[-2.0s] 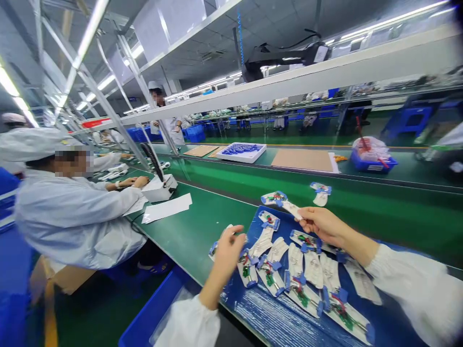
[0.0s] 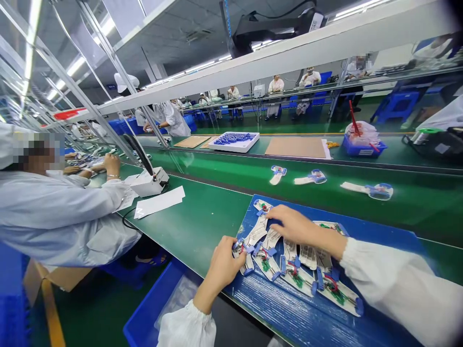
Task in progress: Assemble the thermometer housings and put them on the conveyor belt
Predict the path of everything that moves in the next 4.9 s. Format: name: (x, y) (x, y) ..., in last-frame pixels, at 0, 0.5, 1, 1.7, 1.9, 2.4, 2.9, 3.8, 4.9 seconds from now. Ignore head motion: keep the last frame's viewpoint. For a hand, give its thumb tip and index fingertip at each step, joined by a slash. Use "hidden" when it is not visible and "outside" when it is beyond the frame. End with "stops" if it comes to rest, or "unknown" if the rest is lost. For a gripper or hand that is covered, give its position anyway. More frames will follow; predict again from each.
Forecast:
white and blue thermometer housing: (250, 241) (233, 244) (306, 190) (282, 241) (281, 243) (282, 250) (280, 263) (272, 263) (271, 263)
left hand: (243, 252)/(241, 246) (236, 253)/(231, 235) (231, 244)/(232, 236) (278, 247)/(275, 231) (276, 249)/(272, 234) (278, 260)/(273, 244) (289, 270)/(281, 250) stops
right hand: (273, 225)/(267, 221) (260, 233)/(250, 232) (318, 198)/(315, 190) (301, 237)/(293, 229) (302, 239)/(293, 231) (300, 247)/(293, 236) (294, 261)/(279, 257) stops

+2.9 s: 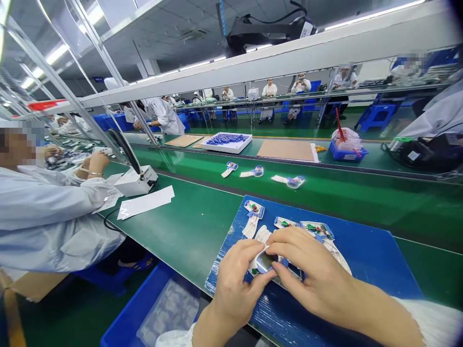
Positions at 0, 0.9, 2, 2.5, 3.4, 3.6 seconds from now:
white and blue thermometer housing: (264, 261) (256, 262) (255, 262) (259, 262) (273, 257) (277, 260)
right hand: (281, 261)/(266, 257) (277, 264)/(265, 259) (279, 263)/(263, 257) (276, 264)/(264, 259) (284, 259)/(276, 264) (283, 255)/(274, 257)

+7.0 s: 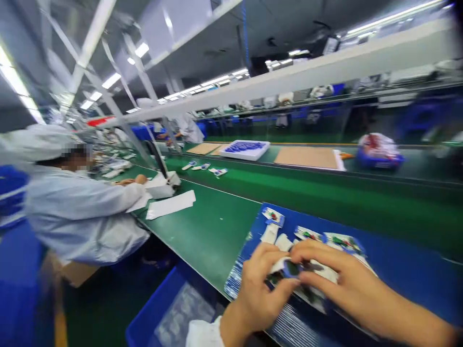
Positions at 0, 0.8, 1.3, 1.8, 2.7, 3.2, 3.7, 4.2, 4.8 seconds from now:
white and blue thermometer housing: (288, 269) (289, 266) (292, 271) (291, 270) (298, 275) (296, 275) (290, 270) (289, 270) (284, 279)
left hand: (303, 286)/(300, 262) (293, 278)/(292, 260) (296, 282)/(296, 264) (292, 282)/(290, 262) (295, 284)/(296, 264) (295, 284)/(296, 264) (293, 281)/(291, 263) (292, 282)/(291, 264) (301, 288)/(301, 280)
right hand: (303, 279)/(297, 271) (301, 274)/(291, 269) (306, 277)/(299, 276) (313, 265)/(311, 272) (306, 263)/(306, 273) (311, 267)/(312, 278) (306, 272)/(298, 268) (303, 272)/(295, 271) (303, 277)/(288, 277)

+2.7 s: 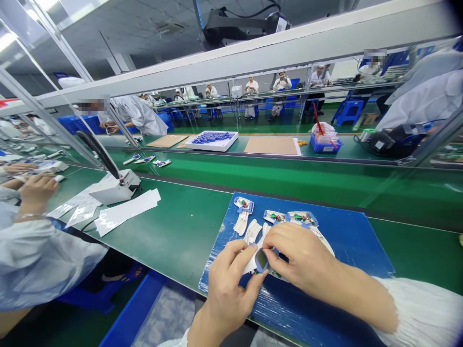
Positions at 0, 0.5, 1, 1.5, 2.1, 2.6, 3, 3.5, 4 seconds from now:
white and blue thermometer housing: (261, 259) (259, 259) (253, 256) (253, 257) (247, 268) (249, 274) (251, 278) (253, 281) (255, 280)
left hand: (259, 268)/(259, 249) (259, 268)/(259, 249) (257, 265)/(255, 249) (256, 267)/(255, 250) (264, 271)/(264, 263) (270, 279)/(269, 272) (275, 288)/(273, 277) (280, 292)/(275, 279) (282, 290)/(277, 286)
right hand: (268, 245)/(269, 255) (272, 248)/(274, 258) (268, 254)/(261, 253) (265, 255)/(258, 256) (264, 261)/(251, 265) (268, 269)/(251, 278) (271, 273)/(252, 283) (272, 276)/(257, 282) (273, 279)/(263, 277)

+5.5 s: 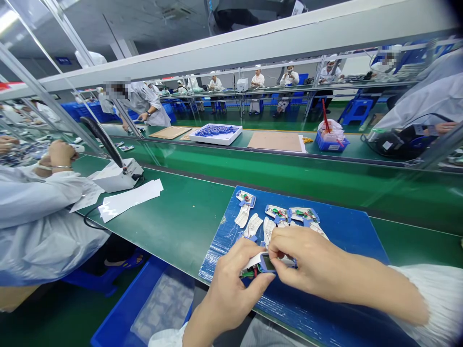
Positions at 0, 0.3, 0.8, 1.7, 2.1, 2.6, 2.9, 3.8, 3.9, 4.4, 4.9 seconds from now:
white and blue thermometer housing: (261, 262) (262, 262) (261, 252) (354, 175) (361, 168) stops
white and blue thermometer housing: (245, 205) (245, 205) (245, 205) (245, 205) (245, 206) (236, 205) (251, 232) (269, 243) (271, 243) (272, 247) (273, 249)
left hand: (270, 275)/(273, 259) (269, 274)/(273, 258) (267, 266)/(268, 254) (234, 218)/(234, 216) (240, 200)/(250, 192) (217, 208)/(218, 195) (242, 241)/(242, 224) (270, 254)/(272, 237) (271, 254)/(273, 237) (275, 260)/(273, 239) (277, 263)/(273, 242)
right hand: (279, 258)/(283, 266) (280, 260)/(287, 266) (276, 254)/(278, 261) (345, 179)/(356, 191) (311, 191)/(310, 192) (248, 226)/(243, 212) (266, 241)/(264, 252) (280, 244)/(268, 243) (280, 244)/(268, 243) (283, 248)/(275, 247) (284, 248)/(278, 251)

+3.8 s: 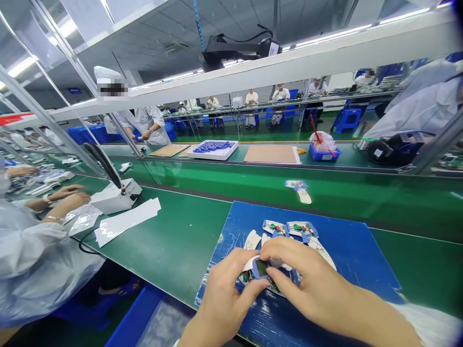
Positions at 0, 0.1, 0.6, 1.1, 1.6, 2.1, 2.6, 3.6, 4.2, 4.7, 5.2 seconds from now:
white and blue thermometer housing: (260, 269) (262, 269) (263, 274) (263, 275) (263, 277) (263, 279) (259, 280) (250, 256) (352, 192) (333, 199) (333, 199)
white and blue thermometer housing: (248, 267) (248, 267) (248, 267) (248, 267) (248, 267) (248, 267) (248, 267) (248, 267) (248, 267) (247, 269) (234, 273)
left hand: (266, 278)/(266, 260) (267, 279)/(267, 260) (271, 286)/(268, 262) (274, 289)/(268, 265) (273, 290)/(269, 268) (275, 294)/(270, 273) (276, 293)/(270, 274) (256, 256)/(257, 253) (234, 257)/(233, 252) (221, 270)/(222, 263) (239, 272)/(240, 259)
right hand: (275, 268)/(262, 268) (275, 267)/(262, 267) (279, 271)/(269, 271) (279, 271)/(273, 275) (277, 271)/(273, 276) (275, 268)/(272, 277) (275, 264)/(276, 277) (283, 268)/(275, 250) (340, 193)/(346, 195) (256, 249)/(251, 252) (260, 264)/(256, 259)

